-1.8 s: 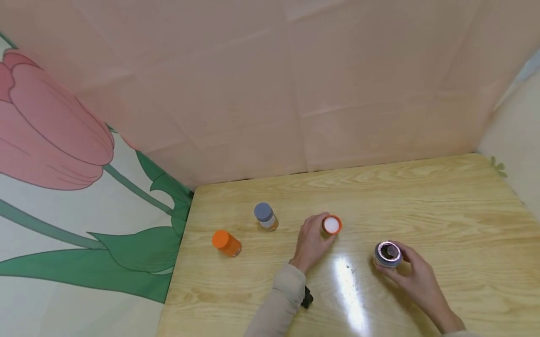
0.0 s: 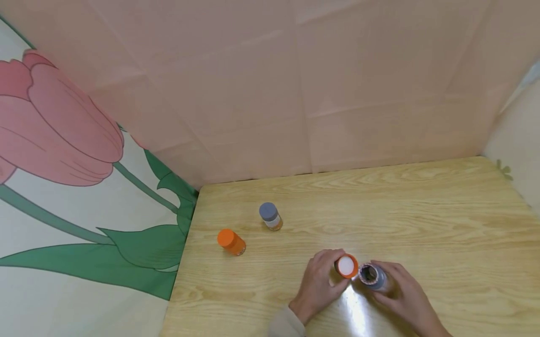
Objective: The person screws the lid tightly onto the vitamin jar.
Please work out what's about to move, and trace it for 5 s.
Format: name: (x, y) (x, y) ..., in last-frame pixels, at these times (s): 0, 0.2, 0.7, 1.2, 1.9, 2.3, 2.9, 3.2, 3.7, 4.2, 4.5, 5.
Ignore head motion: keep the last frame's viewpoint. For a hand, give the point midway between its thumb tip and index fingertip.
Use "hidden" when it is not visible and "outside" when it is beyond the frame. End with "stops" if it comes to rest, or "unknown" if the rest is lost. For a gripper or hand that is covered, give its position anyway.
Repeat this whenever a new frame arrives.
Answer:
gray lid with orange lining: (347, 266) (346, 266) (345, 265) (348, 268) (352, 268) (355, 271) (356, 271) stops
left hand: (358, 267) (357, 268) (358, 267) (359, 271) (365, 272) (370, 273) (372, 273) (373, 273) (372, 276) (372, 273) (373, 276) (374, 278)

